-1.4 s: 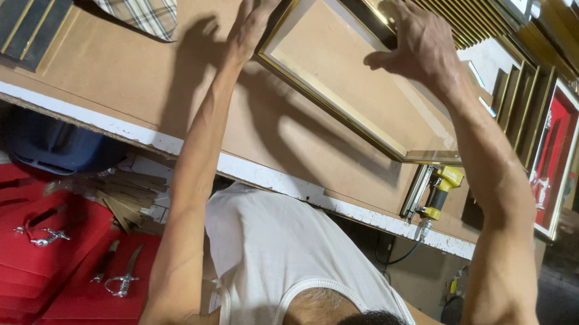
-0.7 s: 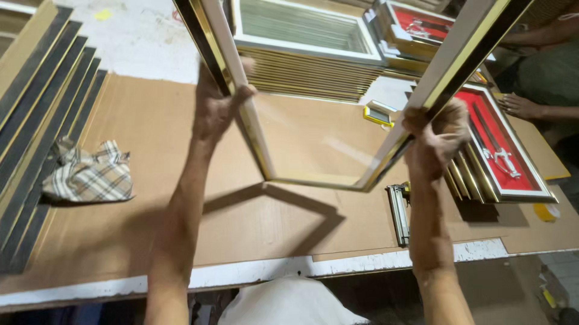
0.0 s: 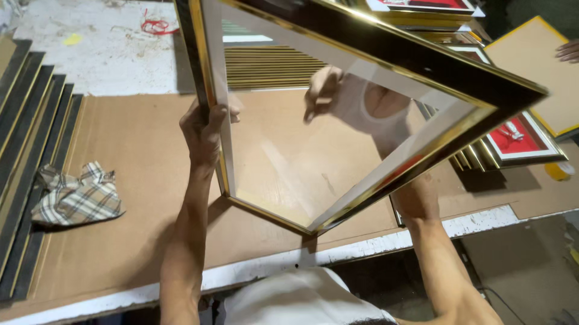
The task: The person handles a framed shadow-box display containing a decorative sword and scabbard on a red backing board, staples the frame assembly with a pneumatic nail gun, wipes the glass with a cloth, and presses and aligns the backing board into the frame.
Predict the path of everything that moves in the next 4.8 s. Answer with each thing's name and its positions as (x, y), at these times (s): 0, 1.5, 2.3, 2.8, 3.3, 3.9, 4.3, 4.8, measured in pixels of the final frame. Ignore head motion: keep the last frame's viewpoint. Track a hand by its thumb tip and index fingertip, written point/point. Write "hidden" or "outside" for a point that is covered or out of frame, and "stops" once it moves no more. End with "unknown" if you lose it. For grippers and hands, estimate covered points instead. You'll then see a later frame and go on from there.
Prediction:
black and gold glazed shadow-box frame: (321, 126) (290, 154) (351, 169) stops
right hand: (403, 151)/(396, 147) (323, 200)/(318, 195) (311, 260)/(308, 253) (280, 242)/(278, 244) outside outside outside outside

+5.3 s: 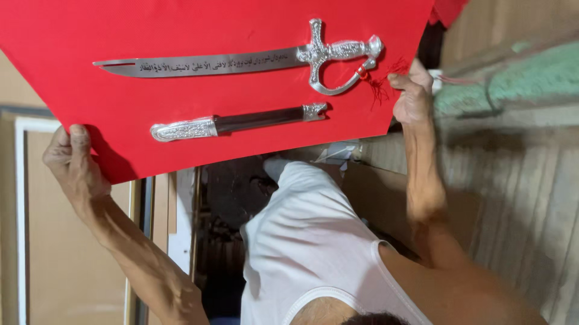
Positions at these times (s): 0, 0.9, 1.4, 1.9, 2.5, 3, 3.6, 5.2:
red backing board with sword and scabbard: (226, 81) (140, 185) (141, 181) (144, 179) (156, 193) (157, 195) (153, 189) (123, 222)
left hand: (72, 131)/(90, 136) (80, 315)/(99, 305) (83, 309)/(97, 297) (87, 306)/(99, 293) (106, 314)/(116, 299) (111, 313)/(121, 298) (105, 317)/(119, 304) outside
right hand: (393, 81)/(397, 49) (193, 77)/(189, 72) (195, 79)/(193, 72) (192, 76)/(188, 67) (204, 95)/(199, 93) (210, 93)/(200, 90) (213, 57)/(202, 39) (121, 107)/(126, 105)

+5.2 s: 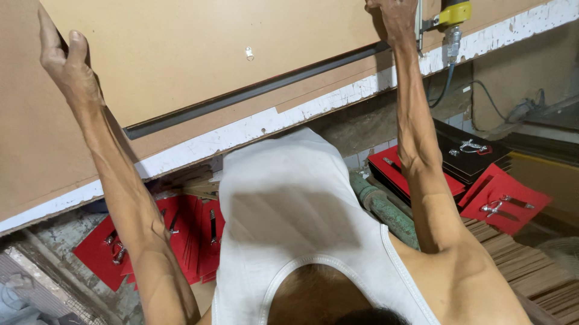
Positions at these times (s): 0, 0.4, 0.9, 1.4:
red backing board with sword and scabbard: (235, 36) (223, 30) (214, 37) (213, 27)
left hand: (86, 35)/(50, 0) (88, 22)/outside outside (97, 32)/outside
right hand: outside/(374, 2) (382, 11)/(384, 1) (379, 52)/(389, 15) (382, 16)/outside

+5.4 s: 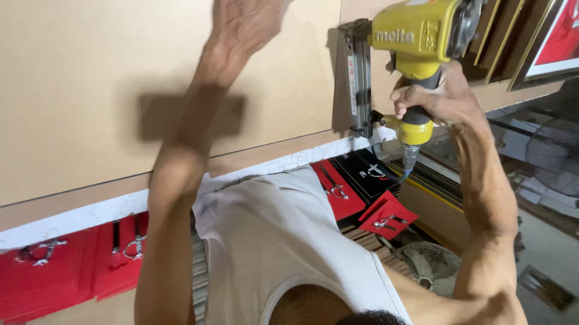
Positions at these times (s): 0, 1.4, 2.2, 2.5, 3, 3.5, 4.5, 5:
black and gold glazed shadow-box frame: (146, 77) (146, 77) (143, 75) (143, 72) (137, 69) (108, 66) (78, 61) (54, 70)
red backing board with sword and scabbard: (163, 81) (163, 81) (168, 76) (166, 72) (161, 69) (139, 60) (104, 51) (73, 53)
yellow pneumatic nail gun: (407, 63) (291, 17) outside outside outside outside outside (64, 109)
right hand: (403, 96)/(399, 64) (287, 61)/(279, 25) (158, 62)/(144, 19) (75, 43)/outside (67, 43)/outside (16, 90)/(4, 36) (20, 124)/(3, 79) (96, 169)/(75, 134)

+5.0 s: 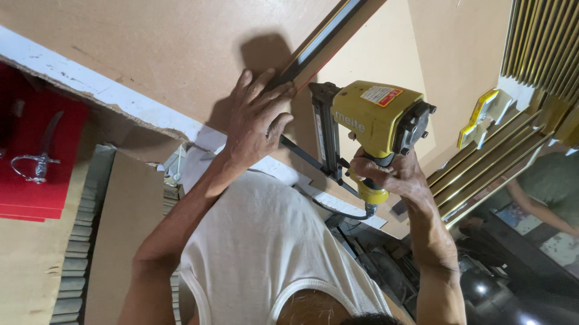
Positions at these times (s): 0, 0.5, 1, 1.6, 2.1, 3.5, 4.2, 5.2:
black and gold glazed shadow-box frame: (348, 90) (353, 102) (348, 123) (350, 126) (320, 140) (320, 140) (320, 140) (357, 116)
red backing board with sword and scabbard: (357, 90) (362, 102) (355, 124) (357, 126) (319, 138) (319, 138) (319, 138) (360, 114)
yellow pneumatic nail gun: (371, 131) (361, 168) (339, 187) (343, 199) (344, 218) (360, 237) (366, 237) (383, 196)
left hand: (291, 116)/(293, 92) (292, 117)/(295, 91) (278, 116)/(300, 118) (281, 120)/(298, 118) (311, 158)/(332, 159) (333, 183)/(348, 180) (335, 185)/(350, 179) outside
right hand: (356, 168)/(357, 142) (348, 197)/(348, 186) (319, 211)/(323, 204) (324, 220)/(328, 212) (328, 235)/(334, 218) (345, 250)/(349, 237) (355, 248)/(357, 238) (379, 173)/(370, 166)

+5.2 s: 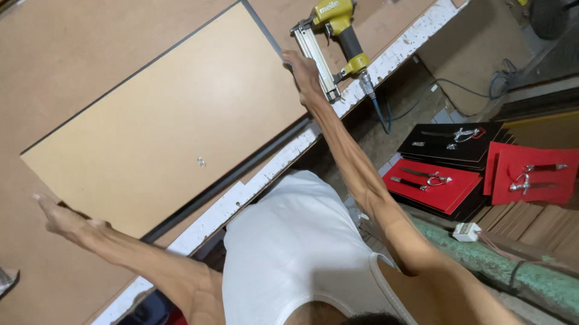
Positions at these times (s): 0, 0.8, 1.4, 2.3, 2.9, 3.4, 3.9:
black and gold glazed shadow-box frame: (172, 126) (297, 39) outside outside stops
red backing board with sword and scabbard: (172, 122) (304, 38) outside hidden hidden hidden outside
black shadow-box frame with white inner border: hidden hidden hidden hidden outside outside (101, 159)
left hand: (60, 201)/(38, 226) (214, 122)/(212, 109) (269, 9)/outside (133, 231)/(134, 222) outside outside (67, 304)/(30, 289)
right hand: (290, 54)/(289, 62) (431, 116)/(427, 113) outside outside outside outside (214, 44)/(201, 54)

